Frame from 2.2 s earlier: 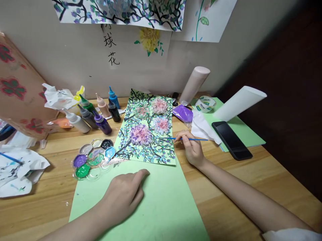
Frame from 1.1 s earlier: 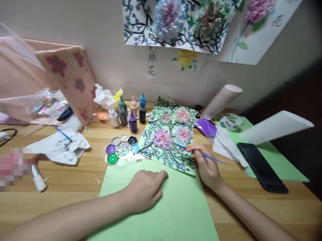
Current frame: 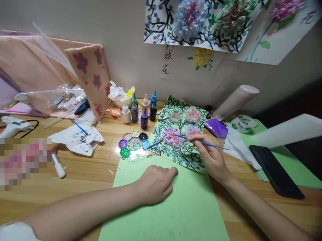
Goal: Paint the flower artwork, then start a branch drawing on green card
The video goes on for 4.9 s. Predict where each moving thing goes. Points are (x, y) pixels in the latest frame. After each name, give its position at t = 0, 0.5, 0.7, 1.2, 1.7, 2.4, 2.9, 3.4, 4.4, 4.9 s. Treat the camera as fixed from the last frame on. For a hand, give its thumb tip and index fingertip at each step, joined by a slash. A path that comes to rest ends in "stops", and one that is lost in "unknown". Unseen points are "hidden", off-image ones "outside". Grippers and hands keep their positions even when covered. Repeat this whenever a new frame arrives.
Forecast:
thin blue paintbrush: (199, 141) (225, 157) (226, 157) (225, 157) (230, 155) (228, 155) (240, 155) (234, 153) stops
right hand: (196, 142)/(188, 140) (222, 156)/(217, 156) (221, 156)/(217, 155) (221, 155)/(216, 155) (226, 154)/(221, 154) (225, 153)/(219, 153) (240, 152)/(233, 154) (235, 150)/(228, 153) (234, 153)/(227, 156) (237, 151)/(228, 154)

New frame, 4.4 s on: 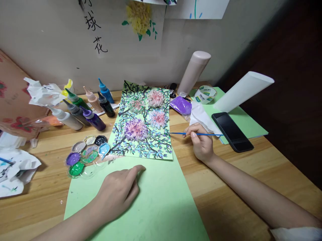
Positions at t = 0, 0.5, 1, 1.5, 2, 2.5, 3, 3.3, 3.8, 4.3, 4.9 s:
thin blue paintbrush: (192, 134) (194, 133) (193, 128) (178, 138) (113, 154) (146, 144) (190, 139) (186, 140) (185, 141) (187, 140) (155, 154)
left hand: (133, 179)/(142, 171) (134, 179)/(142, 171) (133, 180)/(142, 171) (133, 184)/(141, 175) (137, 188)/(140, 176) (134, 186)/(138, 178) (132, 181)/(141, 172) (133, 180)/(141, 171) (133, 180)/(141, 171) stops
right hand: (192, 133)/(187, 137) (194, 130)/(188, 134) (195, 125)/(190, 129) (175, 136)/(168, 137) (109, 153)/(107, 158) (141, 143)/(133, 144) (187, 137)/(185, 137) (183, 141)/(179, 141) (183, 141)/(179, 141) (185, 140)/(180, 140) (151, 154)/(141, 156)

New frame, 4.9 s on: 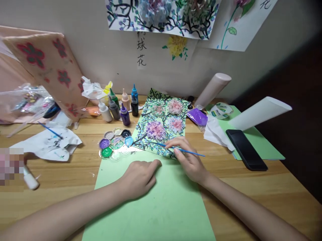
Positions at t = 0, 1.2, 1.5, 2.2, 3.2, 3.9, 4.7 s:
thin blue paintbrush: (178, 149) (170, 145) (205, 138) (206, 146) (208, 142) (147, 140) (210, 141)
left hand: (151, 173)/(158, 167) (151, 175)/(156, 169) (151, 171)/(157, 165) (151, 170)/(157, 165) (151, 171)/(158, 165) (153, 176)/(157, 168) (151, 171)/(161, 161)
right hand: (175, 149)/(166, 149) (164, 144)/(159, 144) (202, 135)/(196, 134) (204, 143)/(197, 146) (208, 139)/(202, 142) (143, 141)/(138, 143) (210, 138)/(206, 139)

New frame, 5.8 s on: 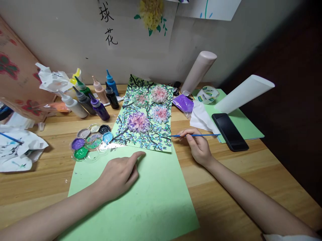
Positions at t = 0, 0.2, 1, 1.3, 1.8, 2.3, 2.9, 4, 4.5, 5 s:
thin blue paintbrush: (190, 135) (189, 135) (192, 135) (192, 135) (195, 134) (194, 133) (196, 131) (192, 130) (194, 129) (196, 128)
right hand: (187, 136)/(181, 136) (187, 135)/(181, 136) (190, 134)/(183, 135) (190, 135)/(183, 136) (193, 133)/(186, 134) (192, 132)/(186, 134) (195, 130)/(187, 131) (191, 129)/(184, 130) (193, 128)/(185, 129) (196, 126)/(188, 128)

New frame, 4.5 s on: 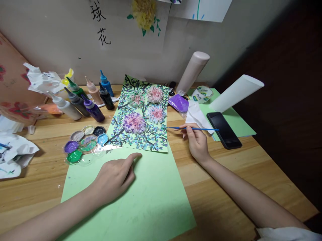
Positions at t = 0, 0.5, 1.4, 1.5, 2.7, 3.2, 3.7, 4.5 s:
thin blue paintbrush: (189, 129) (191, 127) (191, 126) (189, 126) (127, 142) (113, 142) (192, 131) (188, 127)
left hand: (130, 167)/(139, 157) (130, 167)/(138, 156) (130, 167)/(139, 157) (130, 167)/(139, 157) (132, 174)/(136, 162) (132, 175)/(134, 166) (129, 168)/(137, 158) (131, 167)/(139, 157)
right hand: (188, 128)/(181, 128) (191, 126)/(183, 128) (192, 125)/(184, 126) (190, 125)/(183, 126) (122, 145)/(113, 144) (109, 146)/(104, 146) (186, 130)/(183, 129) (185, 127)/(180, 127)

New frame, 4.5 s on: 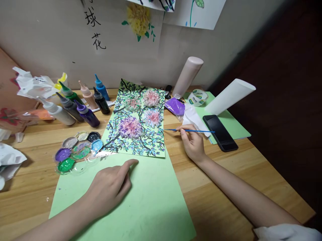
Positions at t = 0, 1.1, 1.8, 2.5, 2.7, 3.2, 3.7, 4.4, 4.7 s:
thin blue paintbrush: (185, 131) (104, 149) (190, 128) (188, 134) stops
left hand: (127, 174)/(135, 163) (129, 183)/(132, 172) (125, 178)/(134, 168) (126, 175)/(135, 165) stops
right hand: (182, 131)/(177, 131) (101, 152)/(94, 153) (183, 126)/(180, 126) (183, 133)/(180, 134) (183, 133)/(179, 133) (184, 132)/(181, 134) (184, 135)/(180, 137) (186, 133)/(181, 136) (186, 132)/(181, 136)

